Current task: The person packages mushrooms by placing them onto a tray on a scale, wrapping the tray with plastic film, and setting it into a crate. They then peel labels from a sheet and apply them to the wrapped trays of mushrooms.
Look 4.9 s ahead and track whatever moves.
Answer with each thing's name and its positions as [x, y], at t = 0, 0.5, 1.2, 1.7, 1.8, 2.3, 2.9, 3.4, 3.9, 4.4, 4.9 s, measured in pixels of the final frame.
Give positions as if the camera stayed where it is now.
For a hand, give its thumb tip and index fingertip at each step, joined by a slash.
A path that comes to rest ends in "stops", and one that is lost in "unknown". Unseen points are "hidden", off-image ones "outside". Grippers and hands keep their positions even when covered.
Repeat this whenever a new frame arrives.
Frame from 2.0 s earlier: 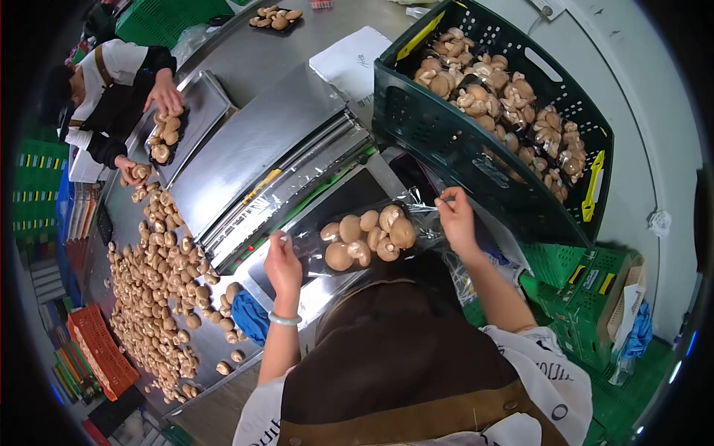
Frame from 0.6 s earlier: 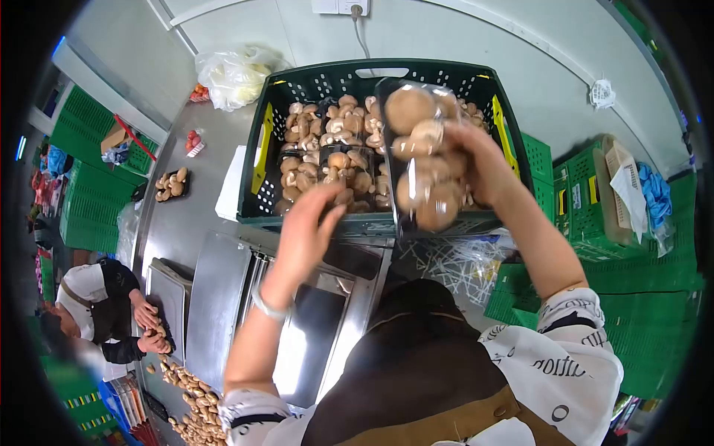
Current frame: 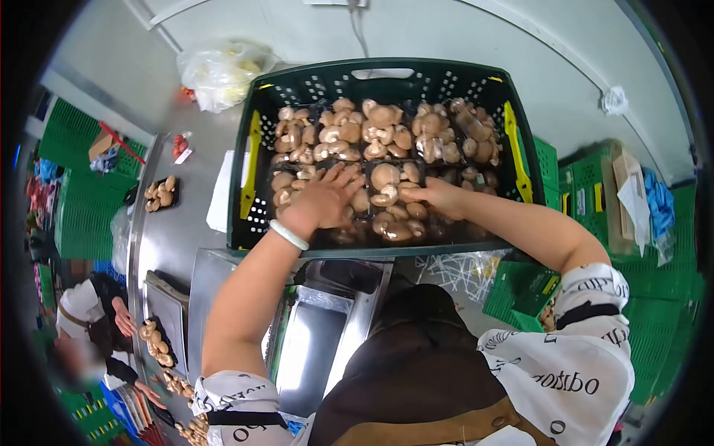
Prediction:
black tray of mushrooms: [397, 203] [364, 222] hidden hidden hidden hidden hidden hidden hidden hidden hidden
black tray of mushrooms: [157, 341] [157, 341] [157, 341] [157, 341] [157, 341] [157, 338] [214, 347] [212, 340] [210, 353] [212, 343] [214, 343]
left hand: [350, 228]/[361, 176] [354, 217]/[355, 162] [204, 401]/[207, 397] [164, 384]/[169, 378] [160, 375]/[167, 371] [157, 355]/[157, 358] [212, 372]/[202, 369] [225, 361]/[189, 350] [227, 367]/[187, 358] [221, 359]/[190, 347] [220, 367]/[184, 356]
right hand: [405, 191]/[410, 194] [407, 224]/[394, 189] [248, 359]/[242, 347] [160, 325]/[160, 313] [151, 324]/[152, 310] [147, 326]/[144, 312] [214, 338]/[206, 317] [196, 326]/[186, 322] [203, 361]/[187, 358] [195, 331]/[184, 311] [205, 332]/[195, 317]

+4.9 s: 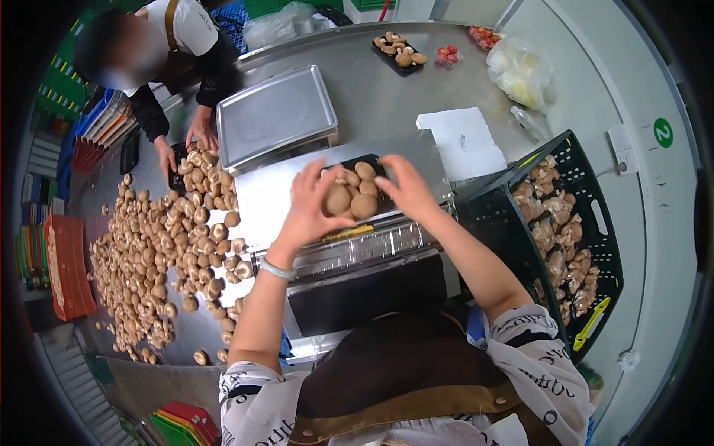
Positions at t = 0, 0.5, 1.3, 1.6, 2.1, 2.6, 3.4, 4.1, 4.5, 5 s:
black tray of mushrooms: [350, 193] [342, 195] [346, 214] [354, 234] [373, 305] [374, 305] [436, 360] [559, 345] [574, 309] [559, 296]
clear plastic wrapping film: [359, 248] [358, 253] [340, 189] [351, 225] [367, 284] [352, 245] stops
left hand: [353, 221]/[339, 169] [300, 259]/[292, 267] [309, 185]/[308, 187] [311, 218]/[311, 224] [336, 288]/[333, 298] [327, 300]/[321, 299] [435, 335]/[437, 308] [539, 331]/[547, 327] [539, 289]/[553, 297] [557, 289]/[568, 284]
right hand: [378, 181]/[385, 162] [409, 229]/[420, 230] [360, 170]/[367, 169] [386, 200]/[388, 202] [406, 273]/[414, 276] [418, 284]/[425, 279] [433, 364]/[435, 372] [582, 358]/[590, 336] [591, 304]/[588, 298] [560, 308]/[571, 297]

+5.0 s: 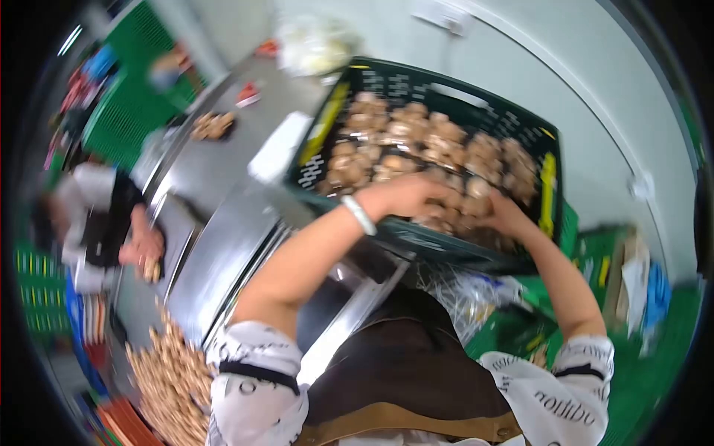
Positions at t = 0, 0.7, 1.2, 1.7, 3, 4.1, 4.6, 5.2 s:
black tray of mushrooms: [151, 262] [151, 262] [152, 256] [165, 259] [179, 289] [234, 336] [291, 333] [333, 322]
clear plastic wrapping film: [260, 302] [260, 302] hidden hidden [209, 293] [254, 315] [265, 286] [265, 286]
left hand: [435, 214]/[448, 197] [159, 326]/[162, 321] [144, 277]/[151, 279] [148, 282]/[152, 282] [145, 341]/[151, 344] [197, 346]/[208, 348] [259, 348]/[257, 350] [284, 325]/[282, 312]
right hand: [481, 218]/[490, 197] [214, 269]/[218, 260] [152, 227]/[153, 222] [176, 236]/[173, 229] [209, 223]/[211, 231] [224, 291]/[237, 291] [301, 295]/[313, 294] [378, 285]/[380, 282]

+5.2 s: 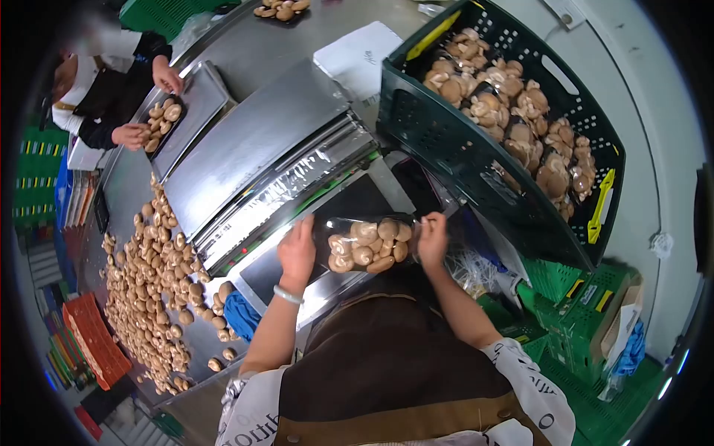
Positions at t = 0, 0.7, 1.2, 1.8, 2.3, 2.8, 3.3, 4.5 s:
black tray of mushrooms: [368, 245] [515, 354] [629, 236] [594, 210] [583, 211] [609, 194] hidden hidden
white sheet of labels: [359, 58] [359, 58] [359, 58] [359, 58] [359, 58] [359, 58] [358, 58] [307, 58]
left hand: [309, 233]/[313, 217] [503, 363]/[519, 308] [574, 209]/[582, 208] [542, 201]/[554, 214] [543, 203]/[554, 210] [385, 64]/[379, 76] [276, 175]/[278, 172] [242, 63]/[245, 62]
right hand: [425, 220]/[427, 218] [496, 309]/[490, 277] [649, 238]/[640, 222] [606, 197]/[608, 198] [573, 230]/[580, 215] [547, 181]/[556, 174] [374, 34]/[372, 27] [329, 29]/[319, 24]

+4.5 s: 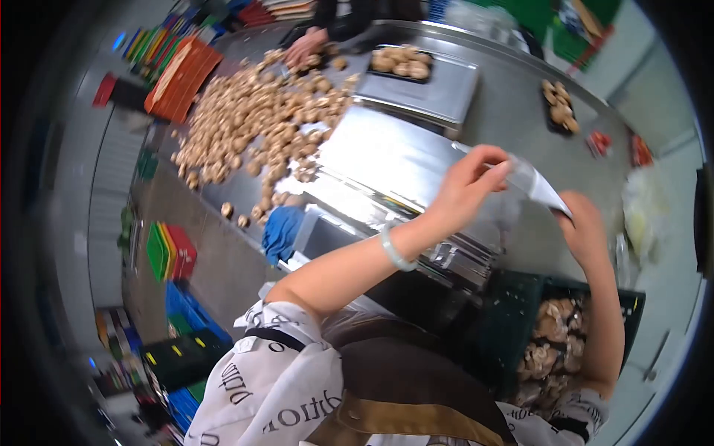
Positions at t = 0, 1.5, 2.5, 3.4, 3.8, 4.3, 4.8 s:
white sheet of labels: [530, 182] [249, 343] [282, 412] outside outside outside outside
small green labels: hidden hidden [314, 370] [390, 428] [385, 414] [399, 427] [556, 413]
left hand: [497, 170]/[499, 167] [255, 313]/[247, 301] [279, 339]/[277, 326] [374, 405]/[374, 396] [366, 383]/[363, 382] [383, 398]/[378, 395] [376, 383]/[371, 384]
right hand: [559, 217]/[560, 205] [300, 317]/[295, 290] [371, 386]/[386, 384] [403, 423]/[415, 416] [398, 426]/[405, 424] [404, 427]/[418, 423] [562, 394]/[561, 386]

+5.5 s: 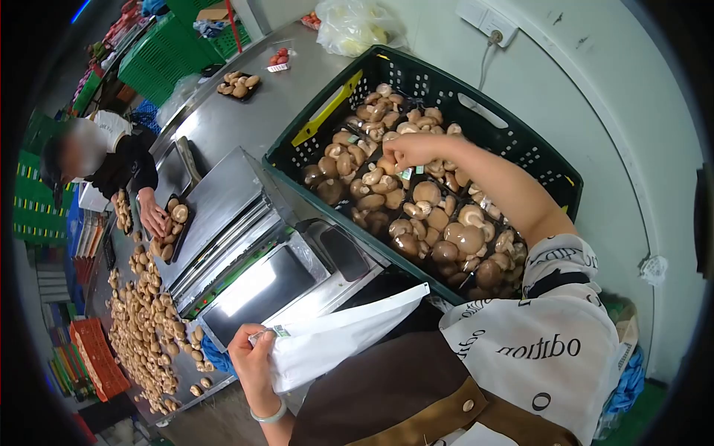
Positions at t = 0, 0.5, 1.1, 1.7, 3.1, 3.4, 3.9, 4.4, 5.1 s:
white sheet of labels: [340, 334] [359, 320] [371, 316] [365, 331] [343, 304] [309, 309] [296, 368] [298, 386] [259, 345]
small green labels: [408, 171] [444, 201] [444, 201] [444, 201] [444, 201] hidden hidden hidden hidden
small green labels: hidden hidden [359, 289] [338, 303] [529, 185] hidden hidden hidden hidden
left hand: [269, 331]/[268, 335] [278, 307]/[275, 305] [338, 286]/[333, 279] [312, 295]/[311, 302] [255, 275]/[262, 286] [229, 311]/[236, 311] [283, 397]/[284, 393] [300, 413]/[297, 409] [271, 353]/[271, 351]
right hand: [398, 169]/[392, 158] [451, 188]/[450, 174] [379, 315]/[385, 286] [355, 319]/[372, 307] [531, 178]/[532, 171] [496, 154]/[496, 147] [375, 220]/[373, 214] [265, 405]/[260, 405] [262, 380]/[259, 378]

